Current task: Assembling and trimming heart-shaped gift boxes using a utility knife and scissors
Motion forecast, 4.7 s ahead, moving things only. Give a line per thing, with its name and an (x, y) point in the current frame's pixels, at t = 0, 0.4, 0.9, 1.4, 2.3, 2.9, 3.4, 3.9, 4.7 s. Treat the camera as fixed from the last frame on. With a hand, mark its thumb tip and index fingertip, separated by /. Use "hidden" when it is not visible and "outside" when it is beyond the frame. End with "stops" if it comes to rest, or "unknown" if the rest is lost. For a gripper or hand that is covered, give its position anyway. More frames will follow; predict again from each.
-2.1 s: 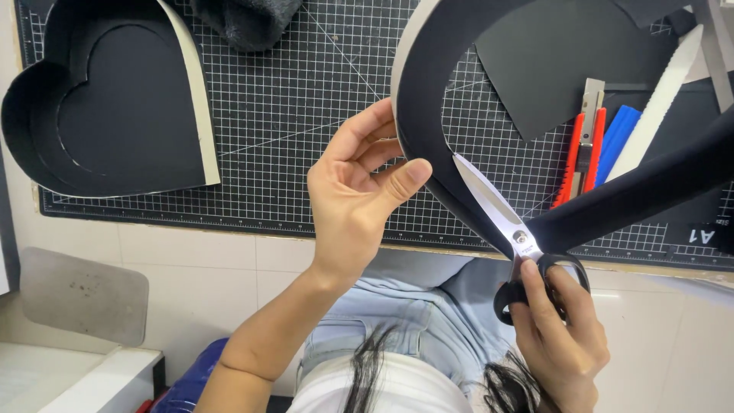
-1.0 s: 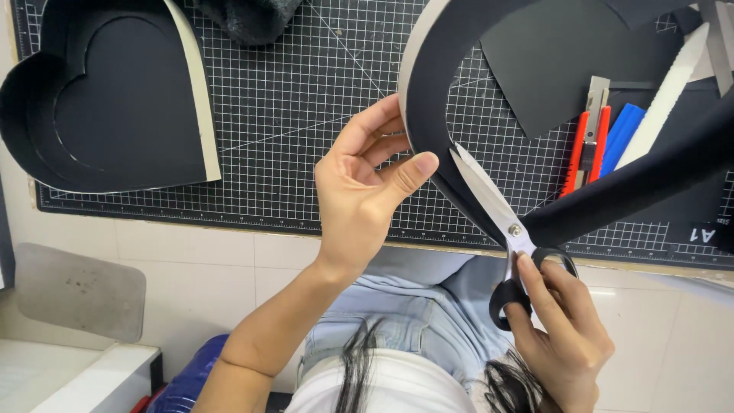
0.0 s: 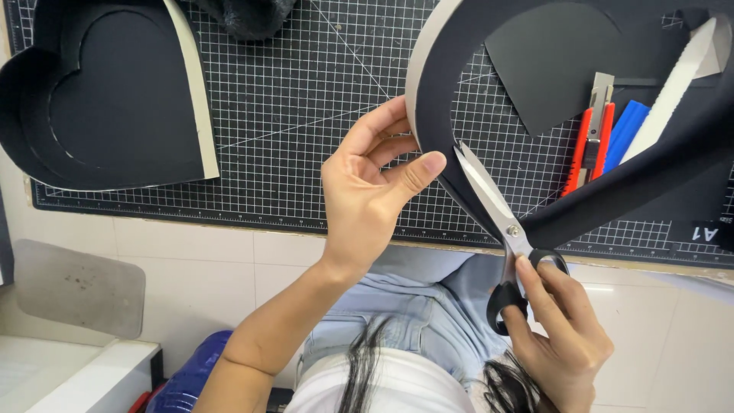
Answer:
heart-shaped lid with cut-out window: (576, 98) (572, 98) (558, 93) (502, 101) (522, 149) (546, 167) (448, 208) (494, 221) (463, 252)
black-handled scissors: (514, 235) (512, 233) (688, 242) outside outside stops
left hand: (440, 159)/(414, 100) (438, 159)/(413, 102) (416, 145)/(392, 92) (361, 131)/(344, 90) (402, 165)/(367, 111) (409, 153)/(366, 111) (381, 148)/(387, 99) (410, 170)/(414, 178) (410, 195)/(417, 200)
right hand: (521, 284)/(526, 266) (522, 284)/(522, 267) (640, 251)/(710, 237) (691, 173)/outside (628, 128)/(731, 117) (638, 157)/(710, 159) unknown

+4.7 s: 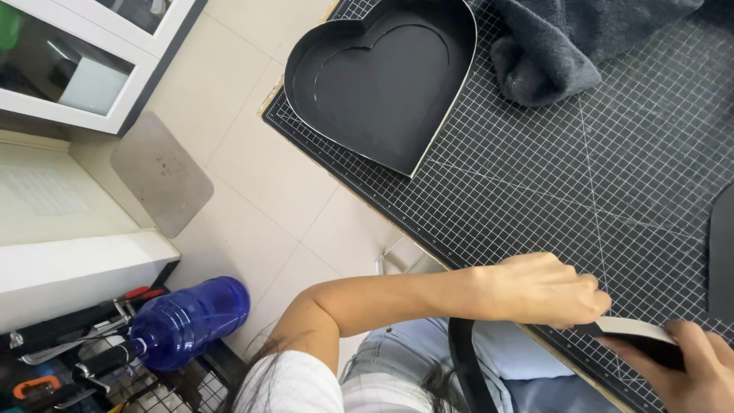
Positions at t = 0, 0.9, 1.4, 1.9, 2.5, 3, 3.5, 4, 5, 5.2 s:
heart-shaped lid with cut-out window: (585, 373) outside outside outside outside outside outside outside outside outside
left hand: (568, 294)/(573, 302) (635, 305)/(632, 277) (679, 384)/(689, 313) (724, 363)/(729, 297) (707, 363)/(703, 294) (694, 402)/(696, 328) outside/(688, 350) outside (716, 321)/(710, 292) (728, 344)/outside
right hand: (605, 341)/(663, 342) (701, 337)/(719, 307) (682, 344)/(687, 333) (692, 386)/(694, 370) (681, 389)/(686, 370) (702, 377)/(726, 362) (703, 390)/(732, 400) outside outside outside/(655, 365)

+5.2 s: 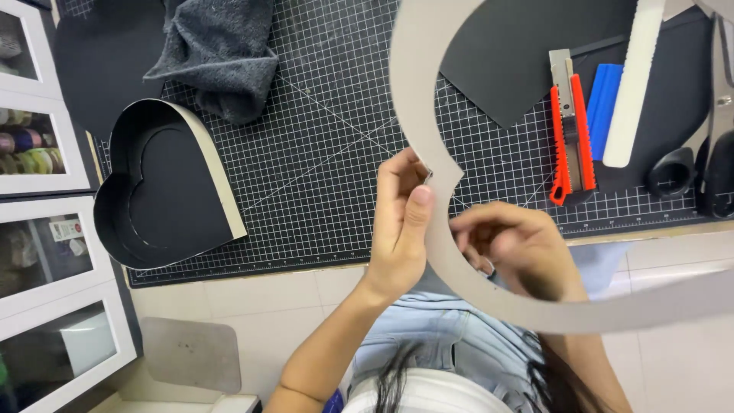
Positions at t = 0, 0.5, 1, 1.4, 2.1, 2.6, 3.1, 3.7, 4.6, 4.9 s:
heart-shaped lid with cut-out window: (573, 155) (587, 174) (583, 162) (572, 149) (494, 111) (384, 95) (136, 227) (101, 256) (112, 241) (114, 237)
red utility knife: (570, 128) (570, 128) (570, 128) (570, 128) (570, 128) (570, 128) (301, 243) (91, 334) (154, 293) (159, 303)
black heart-shaped box base: (167, 187) (167, 187) (167, 187) (167, 187) (167, 187) (167, 187) (167, 187) (151, 194) (115, 125) (115, 125)
left hand: (422, 192)/(427, 151) (435, 197)/(442, 159) (434, 197)/(439, 163) (429, 191)/(434, 159) (375, 168)/(379, 142) (309, 166)/(304, 149) (120, 299)/(121, 287) (93, 326)/(106, 306) (97, 301)/(112, 288) (91, 292)/(107, 278)
right hand: (501, 252)/(461, 224) (451, 237)/(450, 246) (465, 207)/(453, 233) (460, 199)/(447, 219) (612, 156)/(613, 140) (640, 142)/(632, 123) unknown

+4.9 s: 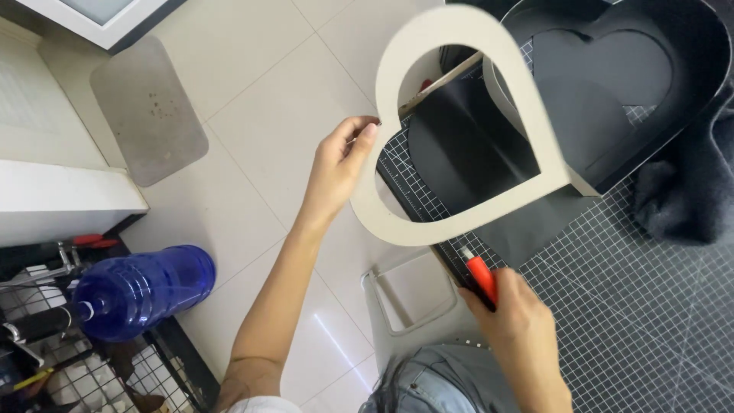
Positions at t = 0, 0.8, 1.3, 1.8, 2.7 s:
heart-shaped lid with cut-out window: (459, 132) (442, 131) (420, 106) (416, 108) (412, 99)
red utility knife: (482, 279) (462, 287) (468, 288) (475, 291) (478, 293)
left hand: (371, 127)/(380, 125) (354, 140)/(362, 139) (340, 138)/(346, 132) (350, 144)/(343, 136) (347, 138)/(334, 120)
right hand: (464, 294)/(496, 300) (466, 307)/(482, 308) (467, 304)/(486, 310) (469, 309)/(490, 313) (465, 308)/(491, 315)

